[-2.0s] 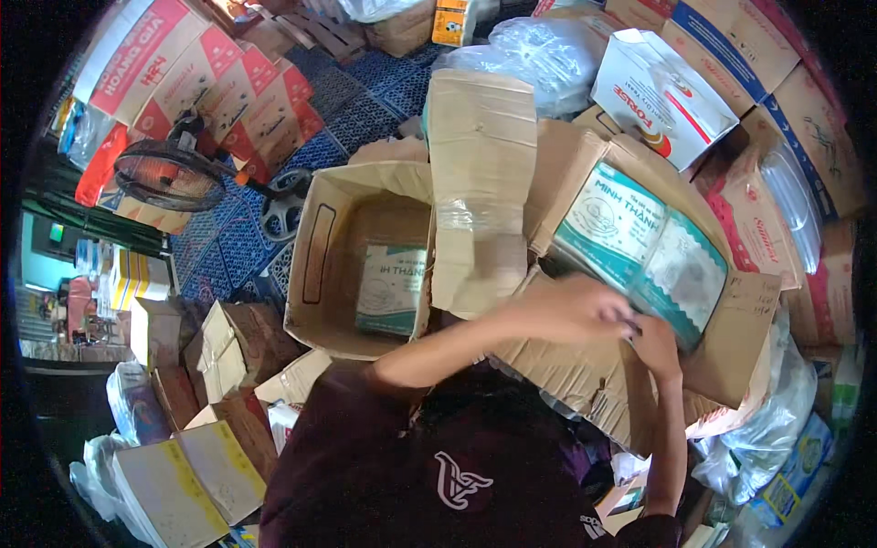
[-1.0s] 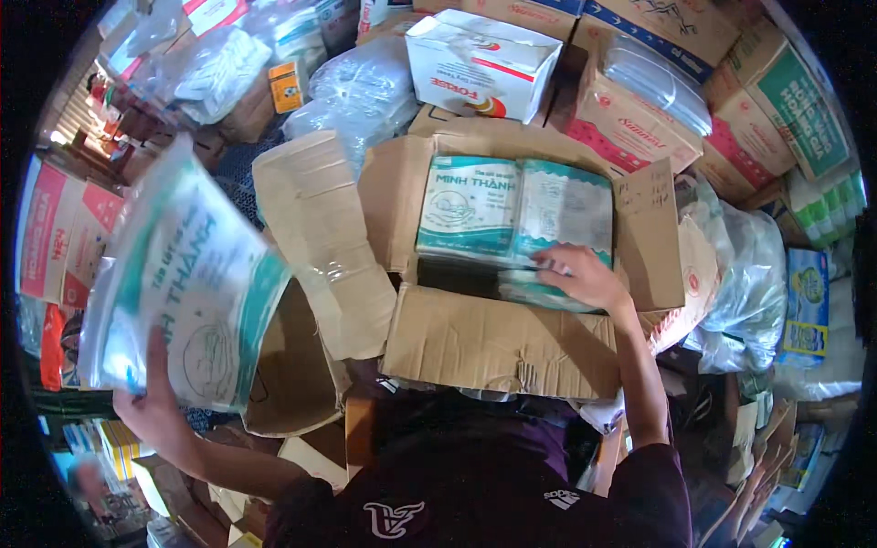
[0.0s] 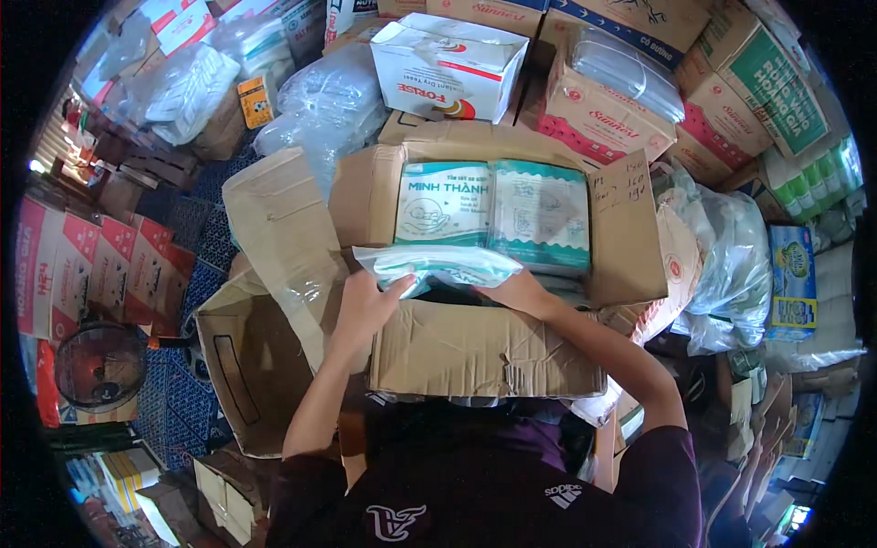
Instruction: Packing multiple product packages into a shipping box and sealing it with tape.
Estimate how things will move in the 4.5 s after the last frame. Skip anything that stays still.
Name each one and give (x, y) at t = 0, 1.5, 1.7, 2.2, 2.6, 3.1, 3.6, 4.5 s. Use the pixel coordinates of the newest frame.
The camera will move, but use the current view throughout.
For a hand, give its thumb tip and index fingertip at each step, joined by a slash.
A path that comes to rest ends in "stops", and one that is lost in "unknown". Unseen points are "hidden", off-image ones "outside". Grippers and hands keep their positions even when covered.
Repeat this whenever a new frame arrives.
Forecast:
teal and white Minh Thanh package: (438, 269) (446, 278) (466, 284) stops
left hand: (412, 283)/(397, 274) (453, 329)/(463, 289) (394, 267)/(375, 241) (385, 242)/(353, 233) (458, 288)/(454, 278) (434, 319)/(420, 311) (433, 348)/(433, 317) (366, 254)/(349, 240)
right hand: (471, 292)/(469, 266) (496, 293)/(492, 278) (594, 241)/(604, 208) (557, 265)/(576, 236) (526, 305)/(530, 276) (534, 308)/(528, 283) (532, 305)/(527, 280) (650, 282)/(656, 255)

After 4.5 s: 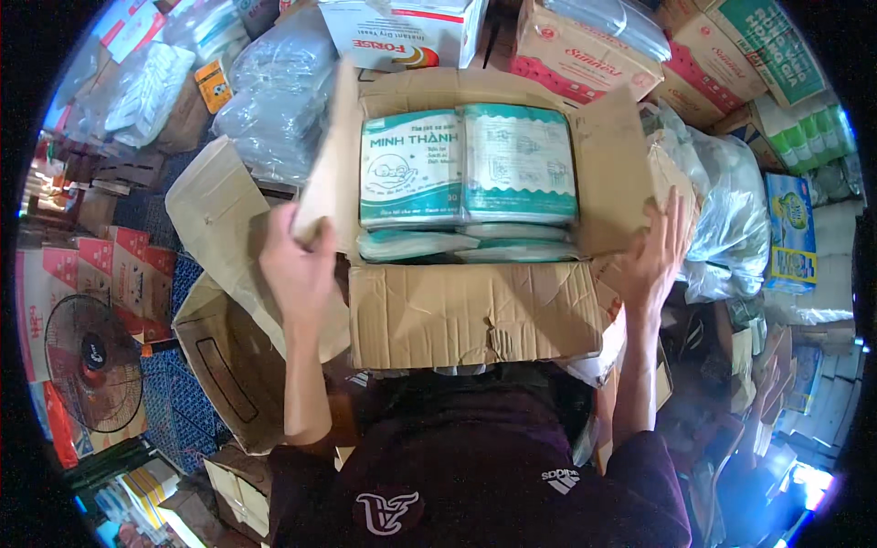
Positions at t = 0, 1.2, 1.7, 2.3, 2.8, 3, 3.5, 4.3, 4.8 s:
yellow-brown cardboard shipping box: (469, 212) (469, 180) stops
left hand: (327, 221)/(307, 208) (321, 227)/(306, 215) (275, 235)/(241, 220) (337, 232)/(327, 201) (442, 267)/(427, 224) (444, 263)/(420, 225) (416, 242)/(413, 235) (399, 63)/(398, 66) (375, 48)/(376, 52)
right hand: (649, 230)/(654, 201) (562, 178)/(560, 162) (547, 81)/(556, 80) (608, 171)/(610, 144) (505, 230)/(519, 210) (499, 233)/(516, 227) (525, 227)/(520, 220) (514, 212)/(515, 203) (512, 207)/(516, 196)

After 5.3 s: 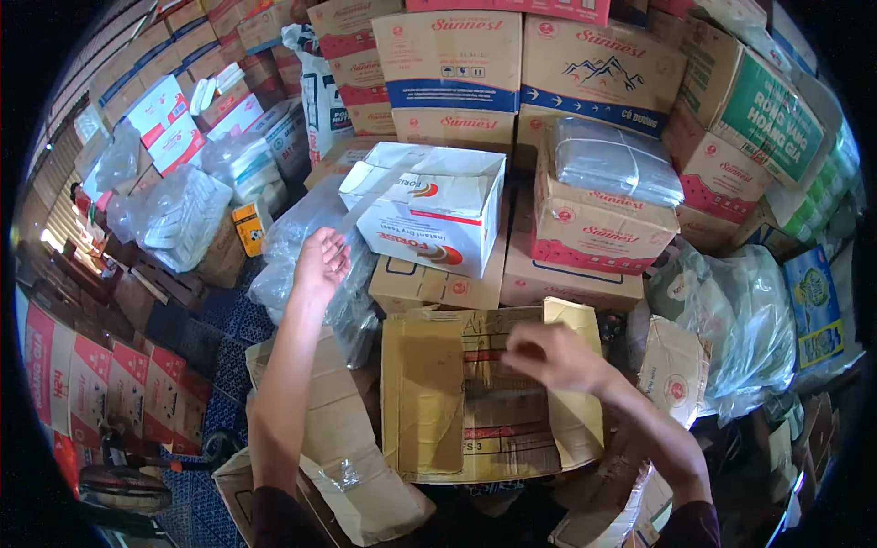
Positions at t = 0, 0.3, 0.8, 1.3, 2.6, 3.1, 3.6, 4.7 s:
roll of clear packing tape: (333, 249) (379, 218) (434, 170) (485, 193) (505, 267) (376, 318) (273, 353) (155, 435)
left hand: (329, 227)/(334, 234) (387, 187)/(391, 194) (450, 149)/(439, 173) (489, 210)/(469, 182) (508, 250)/(500, 262) (376, 298)/(354, 312) (280, 329)/(259, 339) (140, 386)/(120, 385)
right hand: (511, 362)/(519, 352) (438, 238)/(432, 208) (488, 99)/(491, 98) (612, 37)/(622, 38) unknown

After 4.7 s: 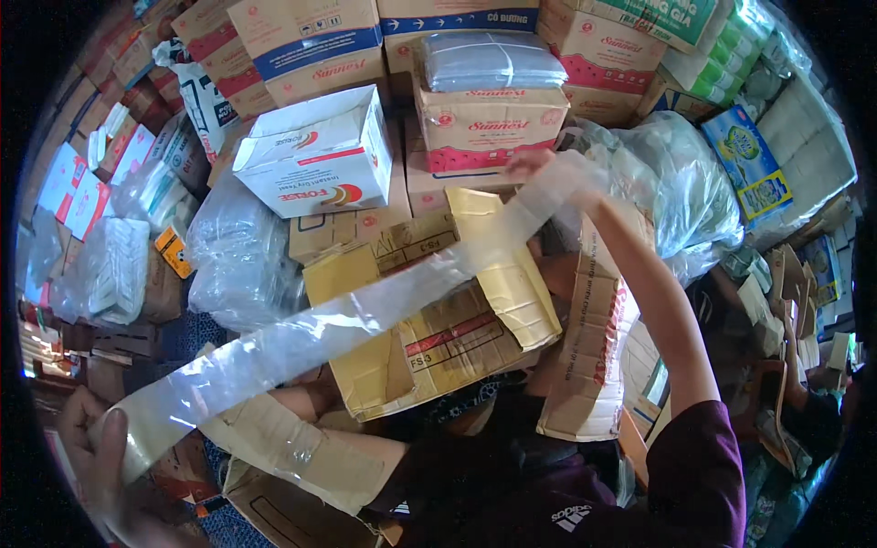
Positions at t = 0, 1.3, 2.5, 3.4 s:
roll of clear packing tape: (121, 441) (170, 482) (264, 364) (269, 402)
left hand: (108, 416)/(96, 426) (161, 459)/(132, 460) (277, 357)/(269, 358) (294, 371)/(288, 367)
right hand: (524, 176)/(517, 182) (544, 238)/(543, 236) (530, 239)/(534, 238) (501, 239)/(502, 257)

